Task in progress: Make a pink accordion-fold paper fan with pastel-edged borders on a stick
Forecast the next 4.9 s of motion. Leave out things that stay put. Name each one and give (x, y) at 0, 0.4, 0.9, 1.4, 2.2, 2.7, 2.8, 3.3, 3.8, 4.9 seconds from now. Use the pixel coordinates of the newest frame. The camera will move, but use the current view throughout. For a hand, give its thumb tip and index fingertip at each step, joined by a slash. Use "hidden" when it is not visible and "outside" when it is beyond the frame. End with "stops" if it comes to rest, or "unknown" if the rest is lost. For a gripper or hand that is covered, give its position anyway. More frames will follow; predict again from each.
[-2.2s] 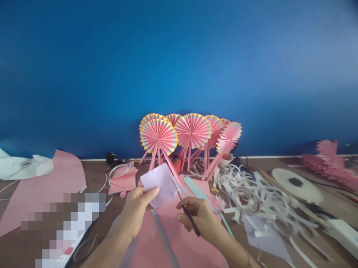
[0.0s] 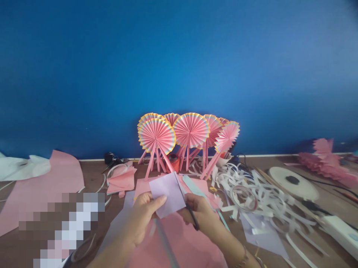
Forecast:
black-handled scissors: (187, 204) (186, 203) (189, 206) (191, 230) (236, 211) (245, 211) stops
small lavender paper square: (168, 194) (168, 194) (158, 192) (133, 201) hidden hidden hidden hidden hidden hidden
thin lavender paper strip: hidden hidden (182, 189) (171, 219) (169, 264) (186, 219) (186, 218) (180, 209) stops
left hand: (169, 195)/(175, 196) (169, 195)/(175, 197) (157, 192)/(159, 183) (166, 214)/(165, 212) (150, 248)/(163, 238) (172, 212)/(174, 219) (175, 210)/(177, 217) (168, 216)/(173, 220) (166, 222)/(173, 226) (162, 225)/(174, 212)
right hand: (176, 212)/(184, 213) (181, 213)/(183, 214) (183, 212)/(183, 211) (195, 245)/(193, 242) (243, 218)/(243, 213) (219, 208)/(215, 211) (199, 210)/(193, 207) (192, 201)/(193, 209) (189, 204)/(189, 210) (192, 204)/(191, 209)

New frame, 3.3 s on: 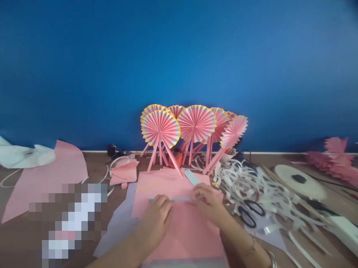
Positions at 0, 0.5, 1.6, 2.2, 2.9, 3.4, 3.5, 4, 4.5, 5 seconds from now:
thin lavender paper strip: (182, 203) (180, 202) (181, 201) (181, 201) (183, 201) (183, 206) (184, 206) (191, 206) stops
light blue paper offcut: (192, 178) (192, 178) (192, 178) (192, 178) (191, 177) (192, 178) (196, 181) (200, 180) stops
left hand: (170, 209)/(175, 212) (168, 213)/(174, 218) (163, 216)/(176, 205) (163, 216)/(175, 204) (163, 221)/(182, 210) (162, 221)/(178, 214) (167, 220)/(178, 215) (194, 237)/(202, 218) stops
right hand: (194, 195)/(195, 203) (191, 197)/(191, 203) (194, 198)/(192, 203) (194, 197)/(194, 202) (196, 171)/(192, 174) (196, 170)/(192, 173) (203, 176)/(198, 178) (209, 202)/(211, 208) stops

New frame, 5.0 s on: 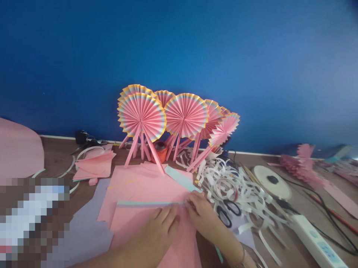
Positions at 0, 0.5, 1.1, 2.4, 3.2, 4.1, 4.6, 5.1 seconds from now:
thin lavender paper strip: (169, 205) (170, 205) (170, 205) (170, 205) (173, 203) (180, 203) (158, 186) (152, 161)
pink sheet with pastel borders: (154, 237) (154, 237) (154, 237) (154, 237) (154, 237) (154, 245) (153, 234) (174, 190)
left hand: (170, 236)/(178, 219) (168, 238)/(178, 219) (167, 235)/(179, 219) (170, 235)/(179, 217) (174, 204)/(177, 196) (182, 205)/(170, 209) (176, 181)/(170, 186) (168, 150)/(164, 150)
right hand: (190, 203)/(189, 210) (191, 203)/(188, 210) (193, 201)/(195, 209) (190, 204)/(188, 208) (187, 202)/(185, 206) (186, 202)/(185, 207) (220, 180)/(218, 177) (222, 172)/(217, 174)

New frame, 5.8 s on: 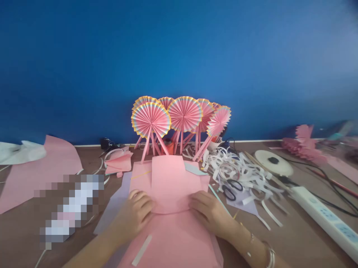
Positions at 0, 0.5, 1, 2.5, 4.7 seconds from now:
left hand: (152, 208)/(157, 211) (151, 206)/(152, 211) (150, 207)/(152, 211) (152, 214)/(174, 207) unknown
right hand: (194, 208)/(188, 209) (195, 201)/(195, 208) (196, 203)/(195, 207) (197, 209)/(177, 205) (190, 194)/(181, 189)

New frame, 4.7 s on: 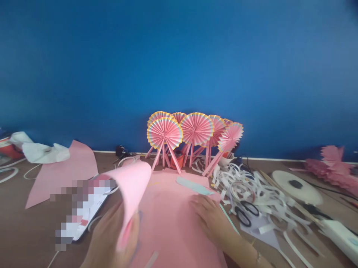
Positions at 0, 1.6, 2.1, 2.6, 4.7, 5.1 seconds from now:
pink sheet with pastel borders: hidden (173, 191) (174, 191) (174, 191) (130, 187) (177, 185)
right hand: (200, 212)/(190, 205) (197, 209)/(196, 218) (198, 210)/(198, 216) (197, 212)/(197, 216) (201, 210)/(192, 204) (193, 215)/(188, 213)

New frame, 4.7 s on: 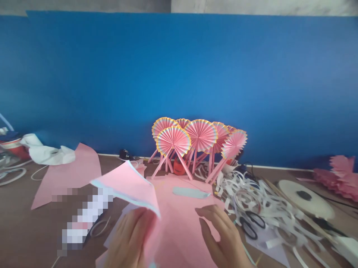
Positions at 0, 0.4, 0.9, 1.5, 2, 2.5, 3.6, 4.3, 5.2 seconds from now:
pink sheet with pastel borders: (133, 192) (179, 192) (178, 198) (179, 199) (180, 199) (179, 199) (179, 197) hidden (179, 198)
left hand: (150, 242)/(156, 217) (171, 219)/(180, 207) (164, 219)/(168, 225) (163, 217)/(163, 222) (160, 216)/(163, 220) (160, 217)/(163, 221) (146, 206)/(157, 205) unknown
right hand: (204, 220)/(195, 213) (196, 225)/(191, 222) (200, 222)/(193, 225) (201, 223)/(198, 228) (202, 223)/(198, 224) (202, 223)/(199, 224) (199, 225)/(197, 230) (202, 219)/(194, 215) (203, 222)/(197, 229)

